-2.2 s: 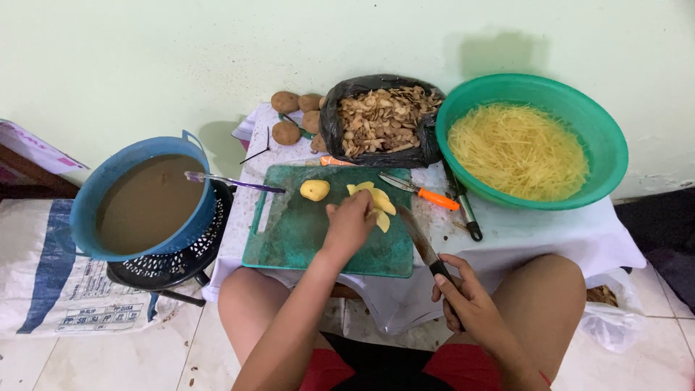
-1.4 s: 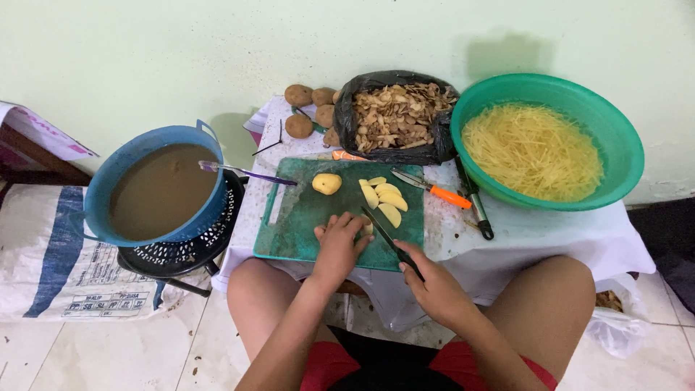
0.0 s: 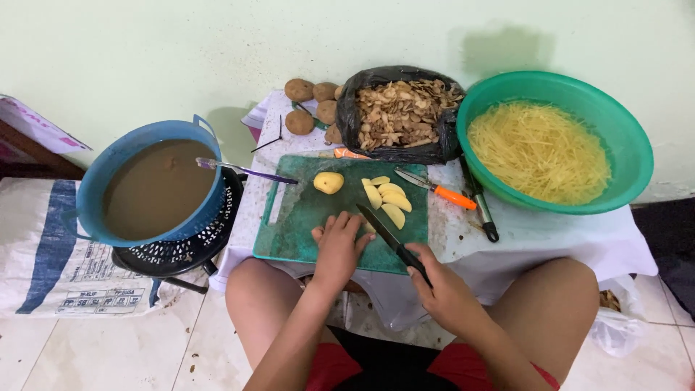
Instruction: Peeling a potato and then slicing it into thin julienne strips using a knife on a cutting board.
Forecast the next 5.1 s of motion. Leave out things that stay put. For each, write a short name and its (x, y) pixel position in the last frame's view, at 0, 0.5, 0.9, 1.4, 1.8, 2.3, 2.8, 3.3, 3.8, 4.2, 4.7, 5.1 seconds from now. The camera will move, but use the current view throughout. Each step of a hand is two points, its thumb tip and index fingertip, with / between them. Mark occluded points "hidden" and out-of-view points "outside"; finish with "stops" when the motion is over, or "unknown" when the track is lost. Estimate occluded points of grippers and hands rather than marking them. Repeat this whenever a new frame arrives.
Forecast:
black-handled kitchen knife: (396, 248) (397, 248) (398, 252) (397, 252) (398, 257) (399, 256) (394, 252) (401, 258) (389, 248) (408, 271) (394, 252) (384, 244)
right hand: (409, 272)/(405, 251) (410, 277)/(406, 252) (408, 280)/(403, 255) (405, 283)/(402, 256) (406, 289)/(403, 261) (409, 284)/(405, 260) (406, 283)/(400, 256) (410, 287)/(407, 260) (399, 275)/(394, 251) (422, 304)/(417, 276) (405, 281)/(401, 256) (394, 275)/(389, 250)

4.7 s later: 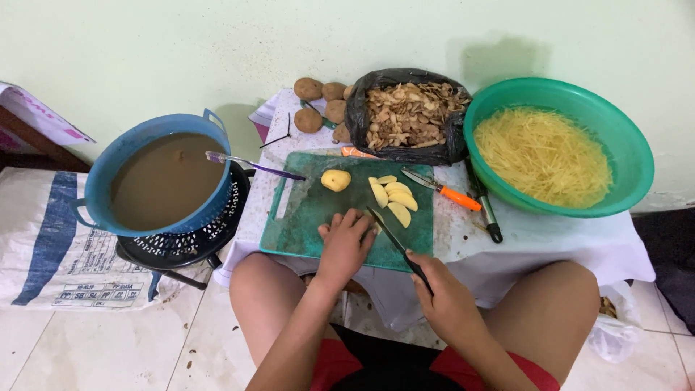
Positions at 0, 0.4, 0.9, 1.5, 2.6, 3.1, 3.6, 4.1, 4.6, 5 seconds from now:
black-handled kitchen knife: (403, 251) (392, 243) (409, 262) (391, 243) (397, 251) (416, 273) (401, 254) (392, 245) (428, 261) (434, 254)
right hand: (414, 279)/(409, 254) (402, 274)/(397, 249) (422, 288)/(416, 264) (402, 271)/(396, 248) (407, 280)/(402, 255) (432, 305)/(424, 278) (413, 281)/(407, 256) (403, 274)/(397, 250) (441, 287)/(435, 270) (452, 271)/(443, 254)

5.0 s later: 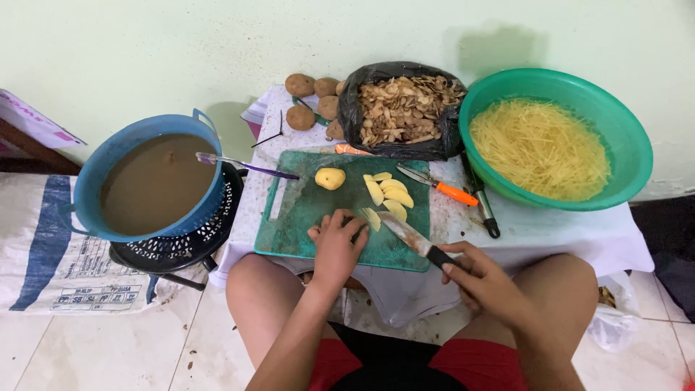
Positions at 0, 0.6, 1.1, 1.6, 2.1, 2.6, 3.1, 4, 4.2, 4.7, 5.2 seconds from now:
black-handled kitchen knife: (428, 250) (429, 233) (446, 227) (552, 167) (585, 177) (542, 185) (577, 147) (541, 180) (574, 185) (469, 206) (462, 243)
peeled potato slice: (371, 219) (373, 220) (384, 199) hidden hidden hidden hidden hidden hidden hidden hidden
left hand: (364, 229)/(364, 224) (367, 228)/(367, 223) (355, 225)/(347, 206) (360, 228)/(353, 212) stops
right hand: (446, 267)/(437, 250) (449, 237)/(438, 229) (469, 233)/(456, 220) (566, 185)/(551, 164) (600, 187)/(593, 175) (561, 194)/(550, 183) (590, 155)/(590, 146) (556, 189)/(550, 180) (599, 197)/(590, 184) (496, 230)/(488, 210) (485, 254)/(475, 247)

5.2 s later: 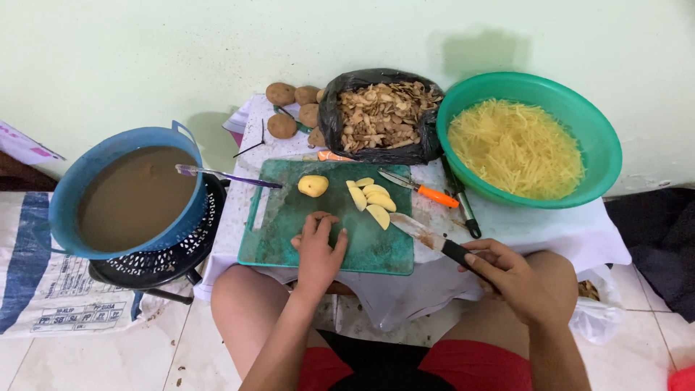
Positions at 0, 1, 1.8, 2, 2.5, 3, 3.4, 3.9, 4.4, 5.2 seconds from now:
black-handled kitchen knife: (444, 245) (407, 252) (390, 258) (389, 259) (397, 273) (389, 261) (390, 264) (393, 268) (388, 259) (400, 279)
peeled potato slice: (379, 216) (354, 226) (354, 232) stops
left hand: (342, 231)/(338, 224) (356, 239)/(339, 214) (360, 244)/(355, 232) stops
right hand: (467, 255)/(457, 248) (421, 272)/(415, 256) (402, 284)/(400, 266) (402, 284)/(397, 266) (408, 300)/(405, 280) (401, 287)/(399, 268) (400, 289)/(396, 269) (403, 296)/(400, 273) (399, 284)/(395, 264) (412, 303)/(409, 282)

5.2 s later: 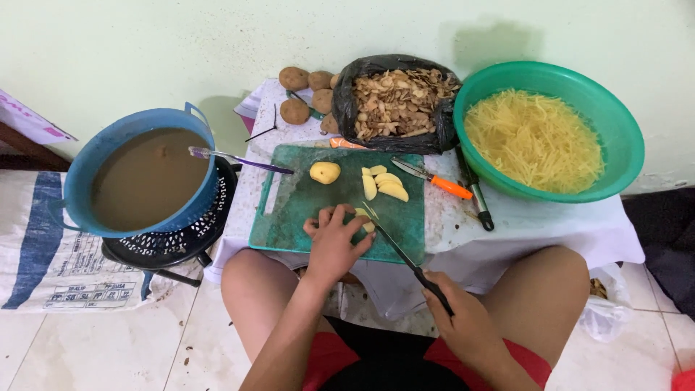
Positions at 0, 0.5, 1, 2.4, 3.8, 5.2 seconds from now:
black-handled kitchen knife: (414, 268) (401, 251) (402, 247) (398, 250) stops
right hand: (425, 292)/(422, 272) (412, 274)/(408, 255) (413, 271)/(409, 252) (409, 273)/(406, 254) stops

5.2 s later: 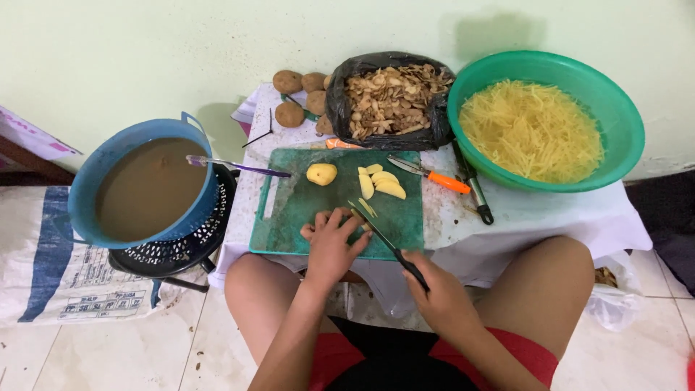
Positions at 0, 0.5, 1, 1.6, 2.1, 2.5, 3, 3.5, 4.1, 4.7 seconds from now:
black-handled kitchen knife: (394, 251) (399, 249) (387, 241) (396, 250) (386, 245) (401, 256) (393, 251) (402, 264) (393, 252) (404, 260)
right hand: (406, 275)/(403, 256) (410, 272)/(407, 255) (396, 266)/(393, 248) (407, 274)/(404, 255) (396, 269)/(393, 250) (411, 280)/(408, 263) (404, 276)/(401, 257) (413, 289)/(410, 270) (406, 276)/(401, 258) (417, 286)/(414, 270)

